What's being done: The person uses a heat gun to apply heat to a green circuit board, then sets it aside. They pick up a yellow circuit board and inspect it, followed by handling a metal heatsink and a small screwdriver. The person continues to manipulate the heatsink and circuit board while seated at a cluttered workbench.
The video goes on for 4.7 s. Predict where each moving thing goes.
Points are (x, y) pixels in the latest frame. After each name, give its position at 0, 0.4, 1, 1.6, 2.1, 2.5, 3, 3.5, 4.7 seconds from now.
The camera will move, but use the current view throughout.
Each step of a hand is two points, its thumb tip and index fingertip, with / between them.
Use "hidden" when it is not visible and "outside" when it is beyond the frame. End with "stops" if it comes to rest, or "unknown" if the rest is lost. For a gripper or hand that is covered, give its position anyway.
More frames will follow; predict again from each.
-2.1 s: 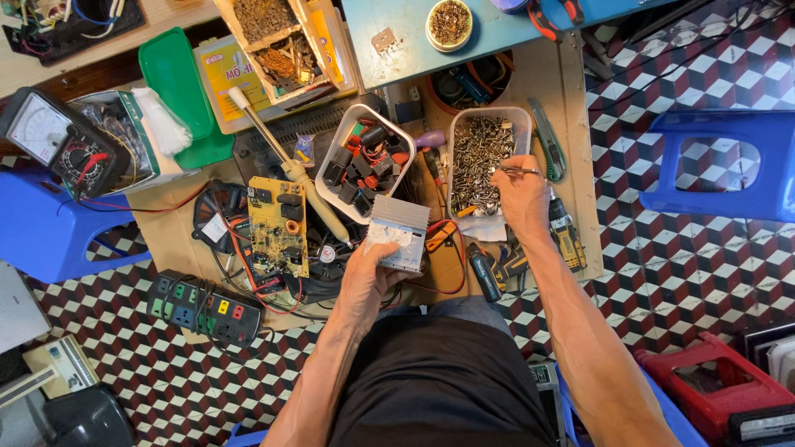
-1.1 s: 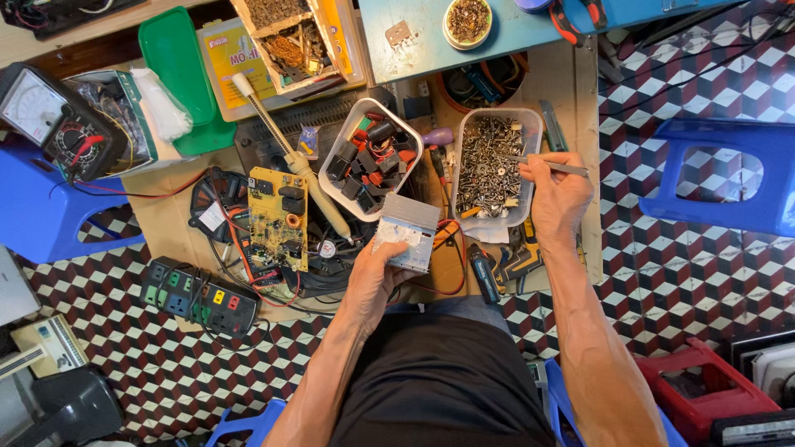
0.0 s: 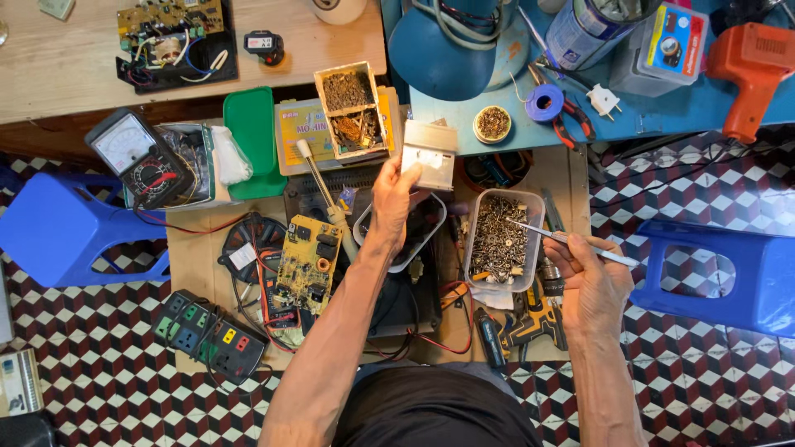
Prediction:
silver finned metal heatsink: (429, 155) (420, 174) (490, 263) (403, 233) stops
metal tweezers: (574, 242) (574, 239) (578, 241) (564, 233) (569, 229) (571, 226) (550, 218) (540, 215) (562, 240)
left hand: (415, 166)/(416, 154) (401, 187)/(411, 178) (479, 270)/(479, 261) (385, 242)/(387, 233) (387, 194)/(380, 187) (442, 139)/(436, 121) (406, 192)/(396, 180) (473, 223)/(478, 200) (455, 214)/(473, 209)
right hand: (577, 238)/(585, 237) (578, 234)/(582, 233) (582, 236)/(591, 238) (569, 229)/(579, 228) (576, 225)/(584, 224) (577, 220)/(584, 220) (555, 211)/(562, 210) (545, 211)/(553, 210) (569, 238)/(569, 235)

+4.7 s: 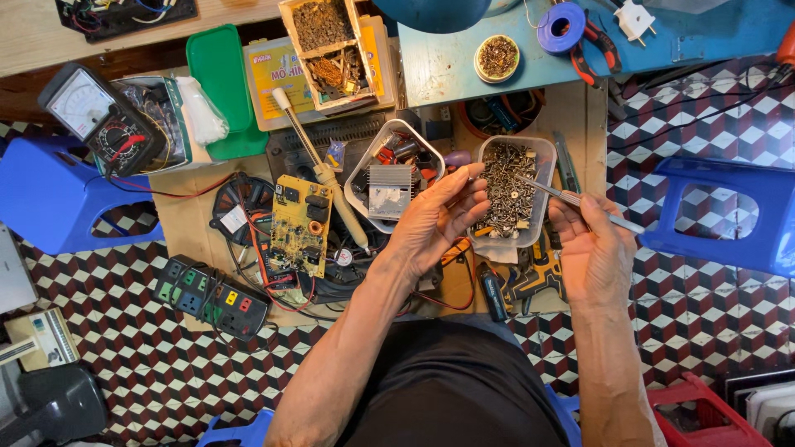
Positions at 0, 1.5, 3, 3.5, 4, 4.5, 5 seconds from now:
silver finned metal heatsink: (390, 191) (390, 191) (401, 181) (388, 191) (391, 185) (378, 209) (389, 218)
metal tweezers: (578, 202) (476, 240) (513, 224) (499, 220) (498, 234) (509, 224) (495, 219)
left hand: (456, 174)/(477, 168) (438, 225)/(450, 240) (388, 200)/(376, 184) (372, 230)/(371, 225) (425, 193)/(370, 169) (369, 221)/(389, 183) (418, 226)/(387, 178)
right hand: (587, 201)/(587, 196) (454, 241)/(456, 233) (489, 232)/(491, 229) (478, 229)/(479, 222) (474, 243)/(477, 234) (481, 229)/(482, 221) (465, 218)/(467, 213)

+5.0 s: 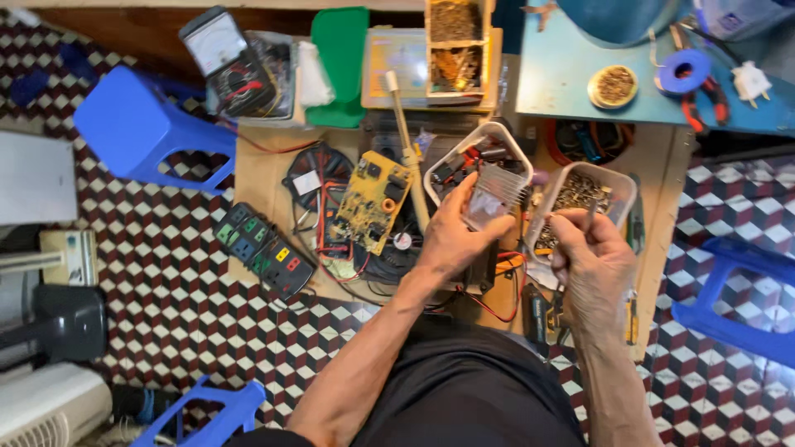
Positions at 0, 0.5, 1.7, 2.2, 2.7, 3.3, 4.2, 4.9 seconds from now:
silver finned metal heatsink: (494, 197) (467, 182) stops
metal tweezers: (588, 226) (576, 242) (438, 207) (431, 205) (436, 206) (452, 213) (447, 210) (503, 249)
yellow circuit board: (373, 201) (373, 201) (419, 233) (419, 234) (422, 236) (435, 227) (433, 225) (408, 226)
left hand: (504, 220)/(476, 175) (428, 198)/(393, 174) (392, 232)/(396, 220) (391, 234)/(394, 222) (394, 238)/(394, 223) (409, 245)/(406, 229) (408, 243)/(409, 228) (376, 214)/(384, 204)
right hand: (558, 220)/(559, 217) (551, 244)/(553, 239) (417, 207)/(419, 200) (411, 210)/(413, 203) (417, 208)/(418, 203) (433, 212)/(430, 204) (431, 213)/(435, 207) (480, 225)/(476, 227)

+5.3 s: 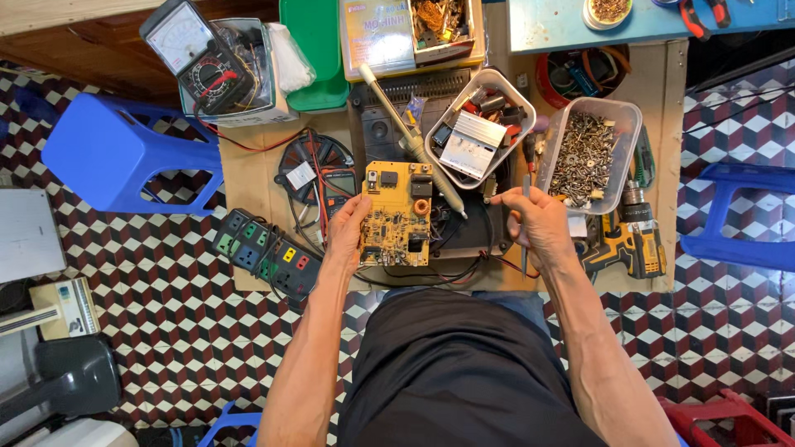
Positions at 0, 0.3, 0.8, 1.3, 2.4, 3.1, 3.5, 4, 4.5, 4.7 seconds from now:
silver finned metal heatsink: (472, 144) (472, 144) (472, 144) (472, 144) (472, 144) (472, 144) (472, 144) (472, 144) (462, 155) (454, 157)
metal tweezers: (525, 217) (503, 216) (488, 218) (426, 189) (420, 191) (487, 218) (516, 216) (521, 200) (605, 221) (610, 222)
yellow circuit board: (397, 214) (395, 218) (361, 215) (371, 225) stops
left hand: (368, 200)/(376, 192) (363, 206)/(372, 198) (330, 201)/(337, 196) (355, 225)/(338, 215) (348, 230)/(342, 218) (428, 202)/(437, 204) (483, 194)/(488, 201) (477, 181)/(477, 187) (457, 154)/(472, 125) (456, 155)/(469, 132)
right hand: (505, 195)/(499, 200) (488, 208)/(484, 213) (478, 212)/(477, 227) (416, 197)/(419, 186) (423, 194)/(426, 187) (497, 225)/(501, 215) (498, 209)/(502, 198) (506, 194)/(509, 184) (589, 193)/(579, 200) (600, 196)/(588, 201)

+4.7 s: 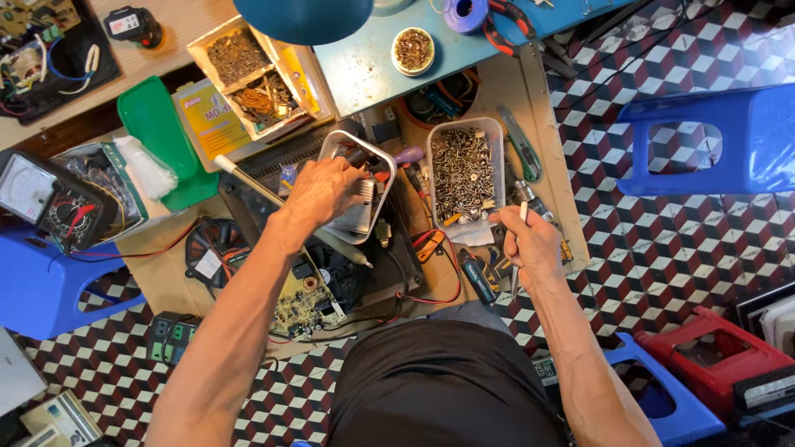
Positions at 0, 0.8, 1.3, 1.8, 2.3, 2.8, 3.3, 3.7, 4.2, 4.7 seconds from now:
silver finned metal heatsink: (355, 206) (367, 228) (398, 221) (398, 217) (395, 214) (399, 210) (400, 208) (398, 209) (398, 203) (399, 202)
metal tweezers: (519, 236) (507, 216) (497, 190) (425, 202) (418, 211) (424, 212) stops
left hand: (357, 203)/(362, 176) (347, 220)/(347, 213) (379, 226)/(380, 211) (384, 229)/(383, 210) (385, 231)/(381, 209) (397, 238)/(382, 211) (399, 236)/(383, 210) stops
right hand: (504, 212)/(496, 218) (489, 196)/(490, 199) (474, 186)/(475, 186) (403, 204)/(403, 197) (395, 215)/(397, 208) (399, 212)/(405, 211) (405, 218)/(409, 214) (404, 215)/(409, 213) (404, 212)/(409, 213) (405, 206)/(408, 210)

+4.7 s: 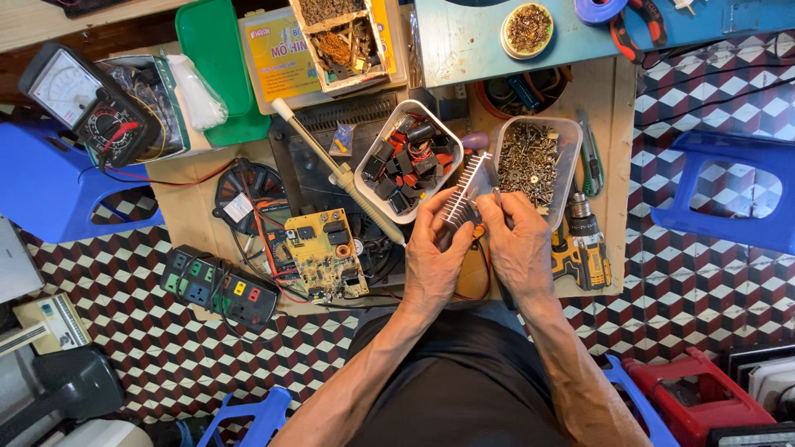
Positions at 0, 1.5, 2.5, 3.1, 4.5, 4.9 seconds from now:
silver finned metal heatsink: (470, 191) (473, 193) (470, 197) (461, 219) (384, 175) (389, 176)
metal tweezers: (504, 215) (505, 215) (501, 214) (495, 228) (590, 203) (566, 161)
left hand: (469, 227)/(455, 193) (474, 229)/(460, 196) (474, 227)/(458, 195) (462, 250)/(450, 210) (369, 191)/(340, 175) (489, 213)/(469, 189)
right hand: (484, 201)/(482, 204) (487, 200)/(490, 205) (484, 205)/(484, 205) (478, 223)/(470, 234) (662, 162)/(606, 197) (550, 163)/(552, 156)

